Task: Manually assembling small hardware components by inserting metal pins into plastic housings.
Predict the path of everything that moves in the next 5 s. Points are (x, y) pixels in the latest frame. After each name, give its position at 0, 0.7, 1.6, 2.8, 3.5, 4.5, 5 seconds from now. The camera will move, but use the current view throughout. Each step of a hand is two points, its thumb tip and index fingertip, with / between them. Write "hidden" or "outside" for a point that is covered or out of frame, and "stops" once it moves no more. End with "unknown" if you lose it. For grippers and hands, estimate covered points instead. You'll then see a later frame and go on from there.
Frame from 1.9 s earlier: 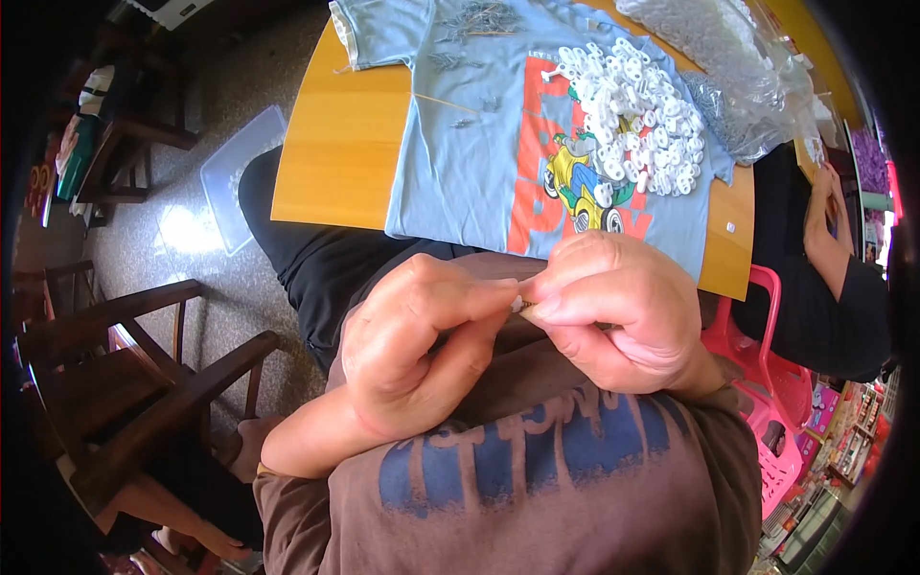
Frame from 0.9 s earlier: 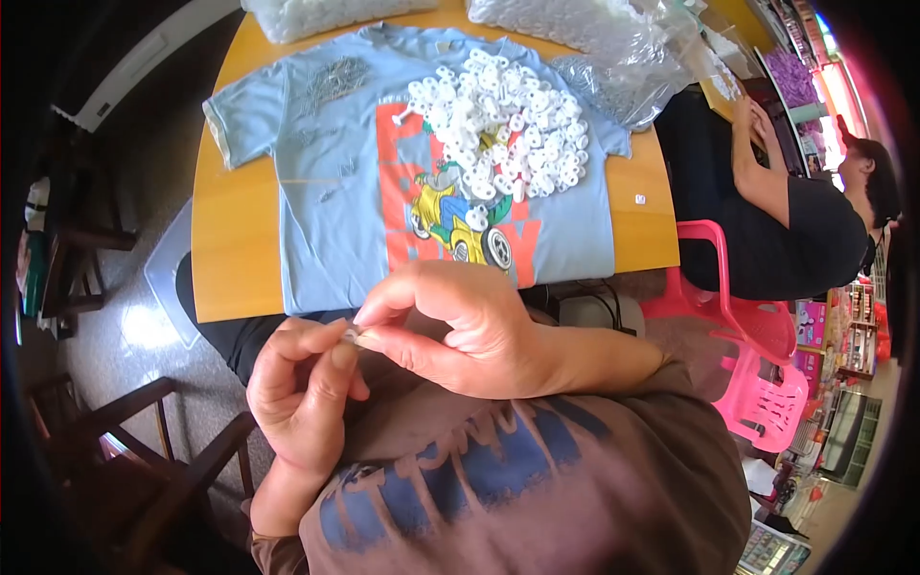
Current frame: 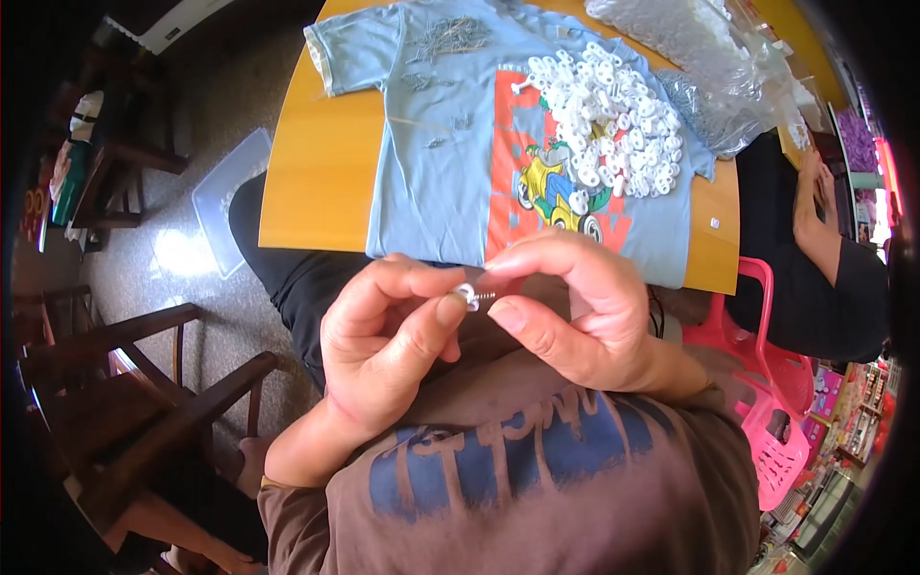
white plastic cord-lock plunger: (466, 296) (445, 280) (461, 274) (483, 282) (491, 290) (494, 286) (502, 289)
small metal coil spring: (486, 296) hidden (475, 271) (506, 281) (511, 289) hidden hidden
white plastic cord-lock housing: hidden hidden (659, 183) (544, 267) (533, 288) (512, 269) (512, 268)
left hand: (449, 308)/(453, 283) (437, 293)/(432, 269) (447, 277)/(441, 259) (463, 283)/(464, 260) (477, 296)/(472, 271) (484, 309)/(480, 249) (475, 306)/(476, 237)
right hand: (507, 314)/(499, 271) (479, 299)/(490, 287) (660, 192)/(665, 179) (567, 256)/(533, 228) (556, 285)/(534, 261) (536, 289)/(521, 250) (517, 307)/(503, 233)

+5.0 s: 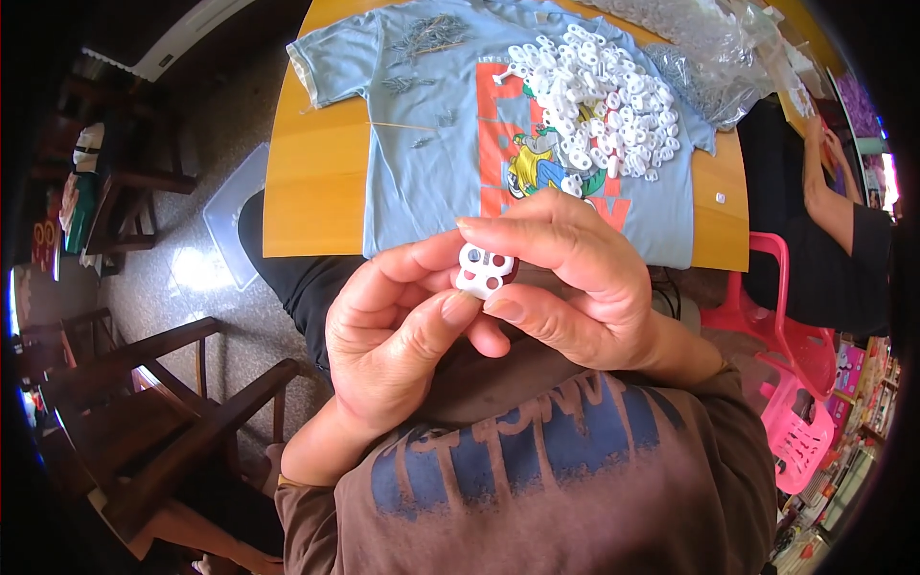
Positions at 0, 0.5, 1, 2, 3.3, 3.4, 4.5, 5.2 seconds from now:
white plastic cord-lock plunger: (479, 282) (486, 286) (496, 296) (493, 297) (449, 263) (438, 249) hidden hidden
white plastic cord-lock housing: (487, 260) (491, 266) (498, 277) (497, 289) (454, 256) (441, 241) hidden hidden
left hand: (456, 301)/(452, 233) (460, 310)/(456, 241) (470, 329)/(464, 249) (483, 326)/(469, 276) (425, 271)/(433, 238) (411, 254)/(421, 224) (499, 157)/(513, 139) (563, 151)/(569, 134)
right hand: (496, 300)/(468, 227) (497, 318)/(468, 230) (507, 333)/(471, 251) (501, 317)/(484, 272) (460, 305)/(438, 234) (459, 290)/(439, 217) (460, 344)/(454, 331) (467, 333)/(457, 320)

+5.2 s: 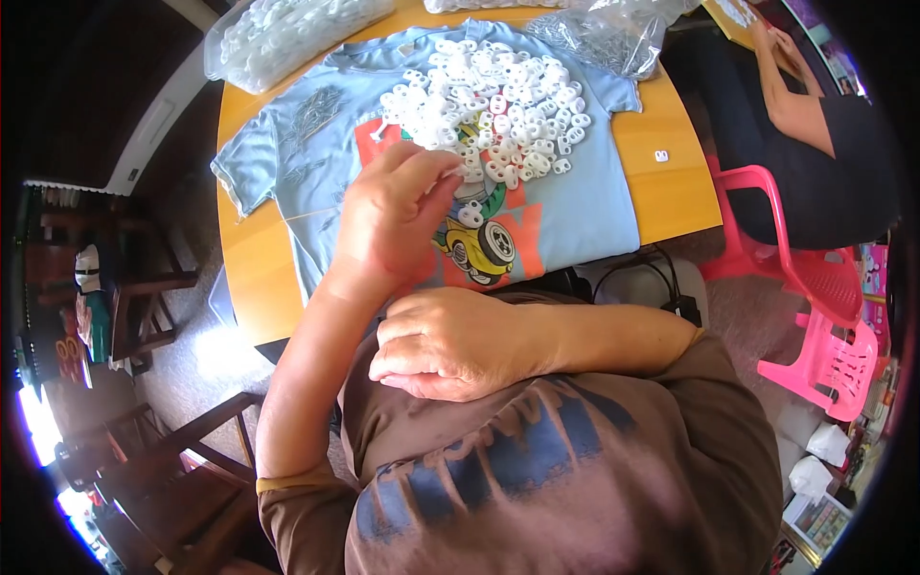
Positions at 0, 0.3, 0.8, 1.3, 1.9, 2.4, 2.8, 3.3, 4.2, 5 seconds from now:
white plastic cord-lock plunger: (457, 171) (399, 209) (443, 223) (473, 216) (477, 224) (460, 219) (394, 268) (357, 302) (337, 308) (339, 308)
left hand: (451, 184)/(452, 164) (401, 223)/(393, 200) (434, 230)/(432, 210) (466, 230)/(462, 210) (463, 238)/(460, 224) (441, 237)/(432, 214) (399, 294)/(389, 271) (368, 328)/(352, 314) (321, 312)/(334, 308) (328, 314)/(339, 310)
right hand: (399, 383)/(384, 375) (435, 334)/(417, 330) (549, 196)/(535, 187) (504, 223)/(503, 208) (500, 220)/(498, 212) (477, 222)/(479, 217) (414, 276)/(415, 272) (364, 302)/(367, 312) (380, 148)/(384, 135) (385, 154)/(385, 150)

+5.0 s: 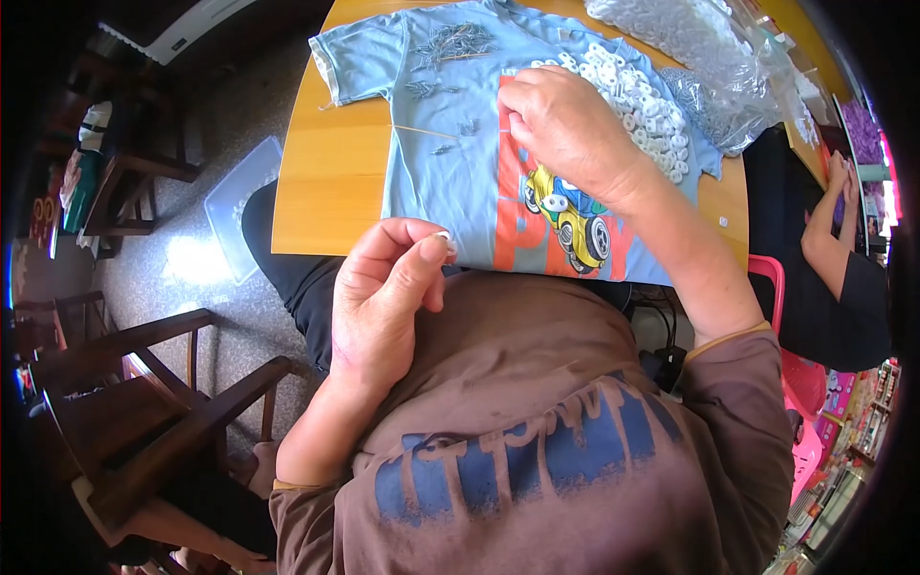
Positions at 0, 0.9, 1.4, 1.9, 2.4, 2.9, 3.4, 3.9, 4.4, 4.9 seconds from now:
white plastic cord-lock plunger: (446, 240) (458, 258) (466, 270) (473, 277) (474, 276) (477, 277) (481, 275) (466, 275) (430, 266) (442, 262)
small metal coil spring: hidden (478, 252) (485, 267) (488, 276) (487, 275) (486, 275) (489, 274) (488, 275) (470, 266) (455, 259)
left hand: (433, 241)/(439, 242) (469, 271)/(461, 258) (456, 282)/(452, 245) (460, 287)/(461, 257) (459, 289)/(457, 256) (464, 290)/(470, 270) (470, 291)/(470, 267) (454, 288)/(446, 254) (424, 277)/(416, 261) (427, 264)/(420, 251)
right hand: (519, 113)/(521, 109) (491, 258)/(479, 210) (506, 272)/(504, 220) (507, 280)/(508, 228) unknown

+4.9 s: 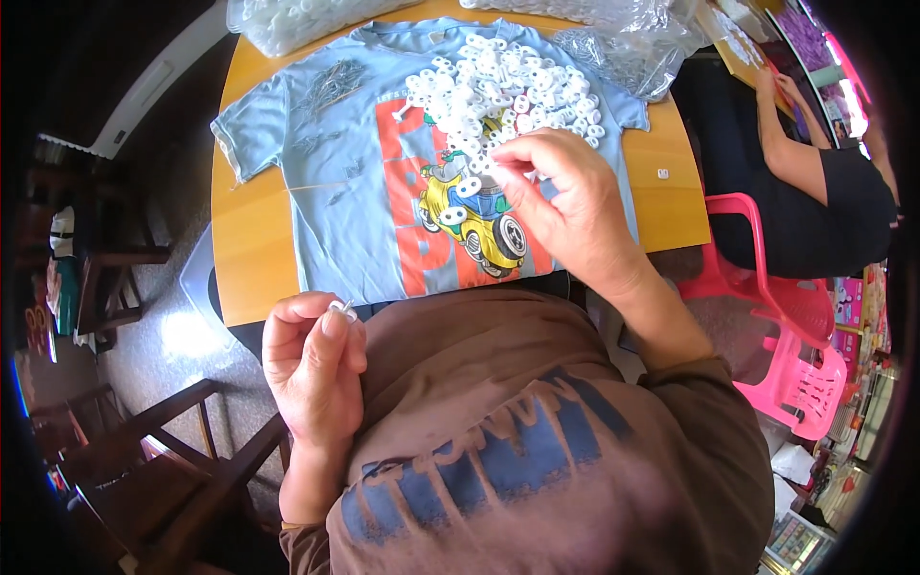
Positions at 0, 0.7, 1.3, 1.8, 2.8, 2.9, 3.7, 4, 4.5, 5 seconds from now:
white plastic cord-lock plunger: (342, 310) (348, 307) (356, 319) (361, 315) (357, 318) (355, 318) (366, 318) (369, 319) (377, 323) (381, 321)
small metal coil spring: (354, 305) (361, 301) (371, 312) (374, 306) (368, 308) (366, 309) hidden hidden hidden hidden
white plastic cord-lock housing: (469, 187) (470, 191) (402, 282) (384, 278) (357, 290) (361, 290) (362, 303) (372, 301) (377, 304) (378, 306)
left hand: (328, 316)/(321, 305) (333, 313)/(327, 302) (339, 323)/(331, 303) (347, 322)/(336, 305) (343, 325)/(328, 310) (343, 325)/(327, 311) (349, 338)/(332, 281) (353, 339)/(325, 262) (370, 348)/(347, 272) (376, 344)/(349, 288)
right hand: (501, 177)/(506, 165) (476, 196)/(484, 186) (413, 301)/(406, 267) (411, 270)/(395, 254) (387, 291)/(371, 267) (388, 298)/(371, 268) (384, 320)/(367, 285) (391, 337)/(362, 285) (394, 339)/(358, 286) (400, 343)/(356, 284)

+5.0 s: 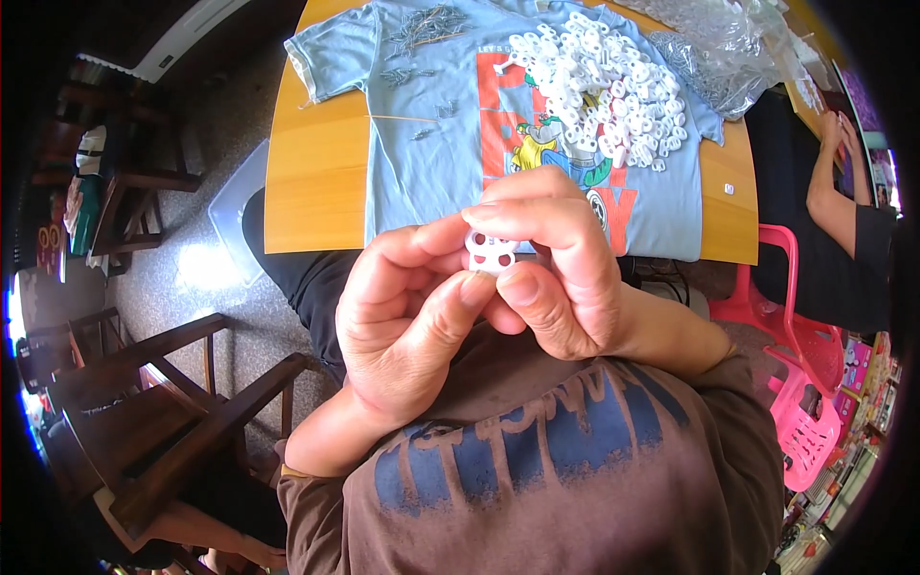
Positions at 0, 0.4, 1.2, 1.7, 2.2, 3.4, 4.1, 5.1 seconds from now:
white plastic cord-lock plunger: (490, 260) (487, 259) (483, 267) (470, 272) (463, 266) hidden hidden hidden
white plastic cord-lock housing: (490, 243) (489, 249) (484, 259) (471, 259) (466, 256) hidden hidden hidden
left hand: (470, 287)/(453, 219) (472, 282)/(454, 225) (477, 288)/(457, 242) (451, 294)/(436, 233) (446, 286)/(436, 235) (514, 138)/(525, 124) (558, 144)/(566, 130) (462, 230)/(452, 193)
right hand: (510, 286)/(479, 212) (501, 278)/(483, 221) (486, 279)/(486, 236) (479, 302)/(484, 231) (470, 289)/(477, 229) (482, 355)/(477, 349) (505, 316)/(505, 315) (491, 220)/(475, 205)

